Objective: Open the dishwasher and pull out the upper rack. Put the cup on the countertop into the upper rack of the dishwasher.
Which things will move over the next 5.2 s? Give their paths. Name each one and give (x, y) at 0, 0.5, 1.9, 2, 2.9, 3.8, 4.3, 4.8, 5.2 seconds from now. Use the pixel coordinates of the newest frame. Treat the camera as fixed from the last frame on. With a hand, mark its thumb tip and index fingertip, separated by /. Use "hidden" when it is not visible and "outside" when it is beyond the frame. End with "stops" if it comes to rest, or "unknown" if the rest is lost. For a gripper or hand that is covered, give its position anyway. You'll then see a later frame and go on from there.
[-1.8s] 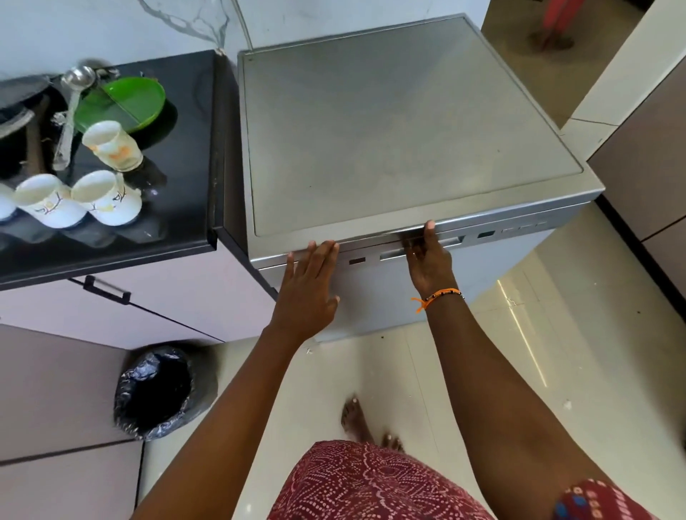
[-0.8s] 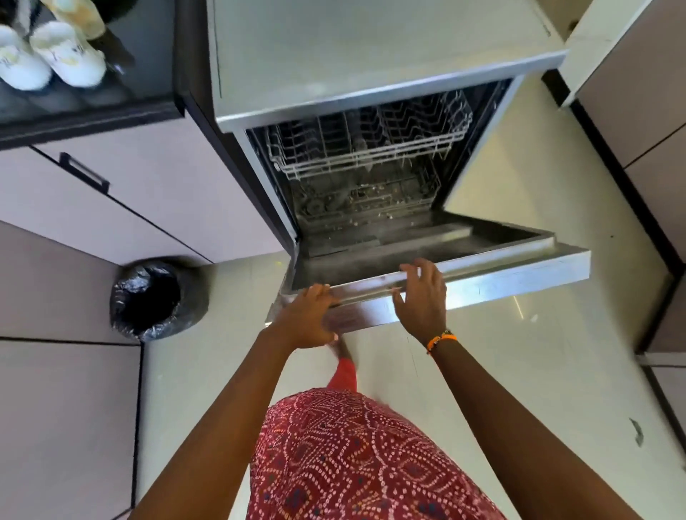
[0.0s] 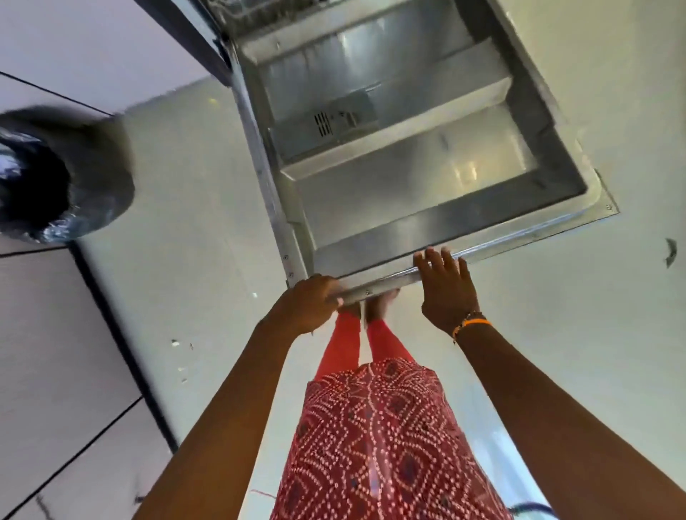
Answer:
stainless steel dishwasher door: (402, 145) (396, 162) (391, 142) stops
left hand: (341, 295)/(341, 283) (344, 274)/(341, 264) outside outside (315, 168)/(326, 152) unknown
right hand: (426, 288)/(421, 269) (407, 269)/(402, 252) outside outside (384, 118)/(386, 106) unknown

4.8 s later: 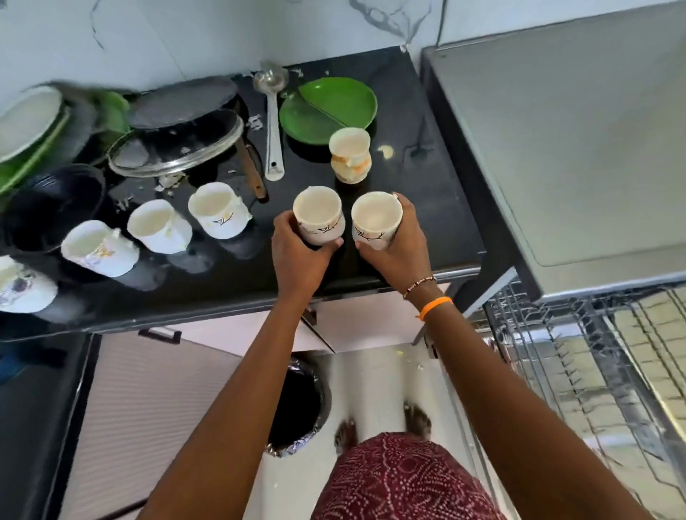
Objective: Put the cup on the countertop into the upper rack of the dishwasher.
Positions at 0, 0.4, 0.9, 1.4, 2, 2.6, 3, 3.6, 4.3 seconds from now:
white cup with branch pattern: (376, 219) (476, 305) (631, 461) (600, 458) (584, 464) (590, 464) stops
white cup with branch pattern: (319, 214) (427, 260) (605, 414) (574, 422) (568, 416) stops
cream cup with orange pattern: (350, 154) (350, 154) (350, 154) (350, 154) (350, 154) (350, 154) (350, 154) (350, 154) (626, 309)
white cup with branch pattern: (220, 210) (220, 210) (220, 210) (220, 210) (220, 210) (220, 210) (220, 210) (239, 197) (558, 253)
left hand: (341, 241)/(298, 213) (425, 290)/(412, 239) (572, 431)/(624, 394) (558, 427)/(589, 410) (569, 402)/(582, 389) (404, 305)/(413, 298) (263, 247)/(245, 235) (266, 211)/(223, 196) (566, 287)/(557, 224)
right hand: (353, 239)/(392, 195) (441, 310)/(504, 290) (599, 456)/(646, 446) (583, 469)/(603, 437) (598, 458)/(593, 435) (446, 317)/(431, 315) (347, 219)/(365, 195) (331, 174)/(364, 148) (580, 304)/(665, 307)

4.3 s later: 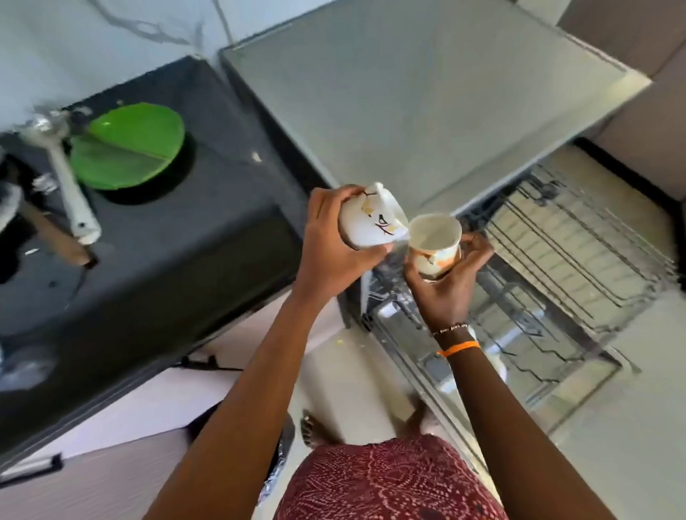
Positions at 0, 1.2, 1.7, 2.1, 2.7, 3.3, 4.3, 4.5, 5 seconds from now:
cream cup with orange pattern: (434, 246) (524, 332) (518, 332) stops
white cup with branch pattern: (372, 218) (504, 306) (499, 308) stops
white cup with faint pattern: outside outside outside outside outside outside (250, 250) (390, 237) (580, 289)
white cup with orange and blue flowers: outside outside outside outside outside outside (183, 268) (319, 233) (528, 248)
left hand: (388, 245)/(360, 193) (487, 306)/(517, 293) (491, 313)/(506, 301) (465, 286)/(474, 279) (209, 319)/(221, 314) outside (207, 276)/(156, 259) (339, 249)/(304, 217) (536, 273)/(525, 223)
right hand: (407, 254)/(460, 232) (518, 325)/(540, 324) (512, 330)/(531, 322) (480, 287)/(474, 287) (234, 305)/(237, 313) outside (233, 280)/(276, 229) (368, 260)/(407, 224) (559, 300)/(588, 277)

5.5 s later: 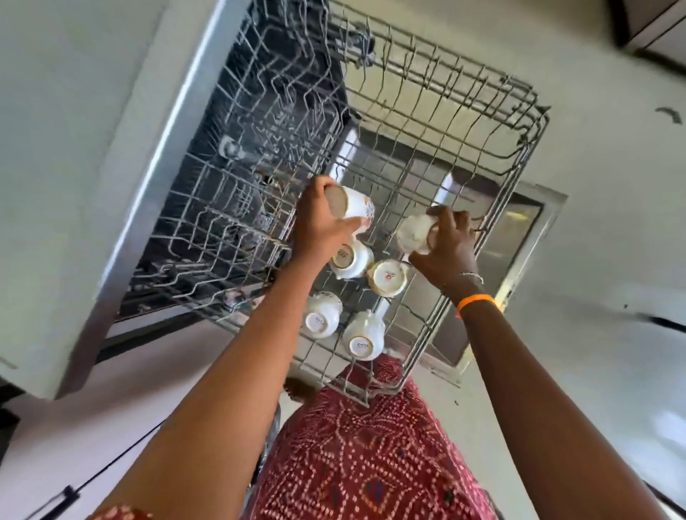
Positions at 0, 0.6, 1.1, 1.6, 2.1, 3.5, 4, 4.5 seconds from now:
white cup with orange and blue flowers: (349, 206) (372, 205) stops
larger white floral cup: outside outside outside outside outside outside outside (372, 271)
left hand: (365, 221)/(335, 186) (364, 229)/(369, 184) (281, 283)/(285, 273) outside outside outside (109, 494)/(105, 507) (332, 290)/(343, 281)
right hand: (408, 252)/(429, 216) (404, 240)/(414, 207) (301, 268)/(298, 263) outside outside outside outside/(158, 447) (361, 282)/(393, 241)

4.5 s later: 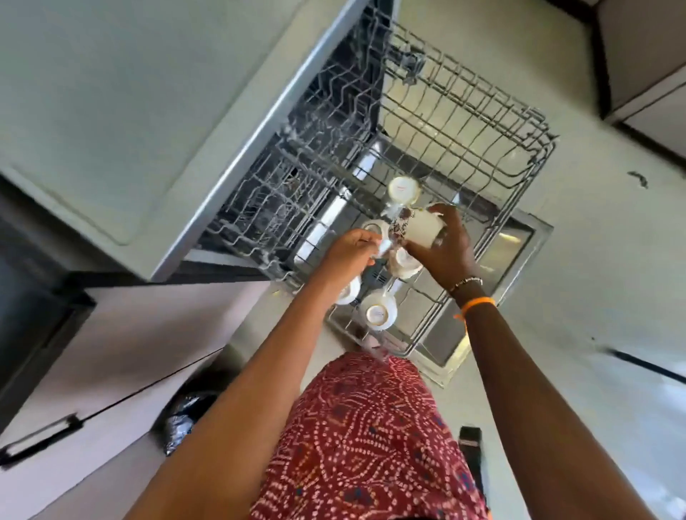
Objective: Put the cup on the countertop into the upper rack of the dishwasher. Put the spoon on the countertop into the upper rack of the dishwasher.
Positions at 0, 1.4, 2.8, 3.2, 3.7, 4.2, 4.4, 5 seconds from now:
larger white floral cup: (418, 227) (445, 175) stops
steel ladle: outside outside outside outside outside outside outside (282, 327)
wooden spoon: outside outside outside outside outside outside outside (140, 456)
left hand: (375, 246)/(384, 241) (266, 276)/(268, 269) outside outside outside outside outside (161, 428)/(181, 412)
right hand: (400, 243)/(428, 217) (275, 261)/(274, 256) outside outside outside outside outside (292, 378)/(296, 336)

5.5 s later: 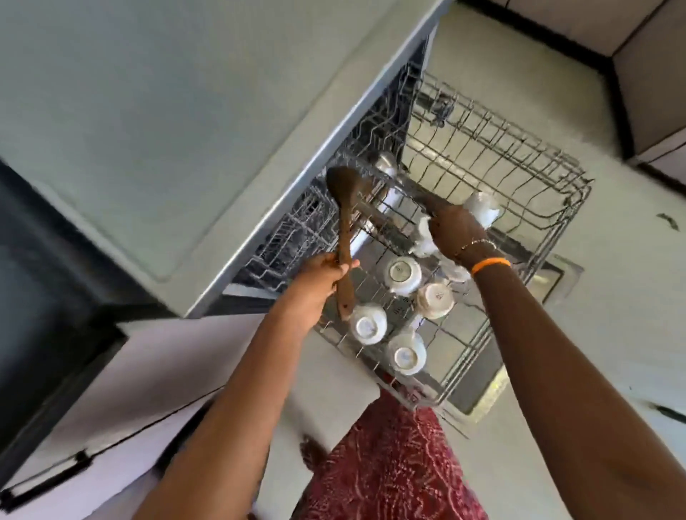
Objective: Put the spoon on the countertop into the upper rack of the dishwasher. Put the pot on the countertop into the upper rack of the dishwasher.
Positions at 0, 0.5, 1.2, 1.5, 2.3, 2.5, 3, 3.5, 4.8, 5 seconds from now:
steel ladle: (413, 191) (382, 158) (396, 154) (396, 154) hidden hidden hidden hidden hidden hidden
wooden spoon: (344, 236) (379, 166) (419, 117) (418, 121) (340, 243) hidden hidden hidden hidden hidden
left hand: (348, 268)/(357, 261) (380, 209)/(378, 201) (396, 184)/(397, 182) (373, 184)/(371, 178) (148, 440)/(140, 432) outside outside outside unknown
right hand: (438, 218)/(421, 191) (407, 172)/(395, 165) (433, 147)/(438, 142) (449, 153)/(440, 151) (184, 400)/(164, 408) outside outside outside outside outside

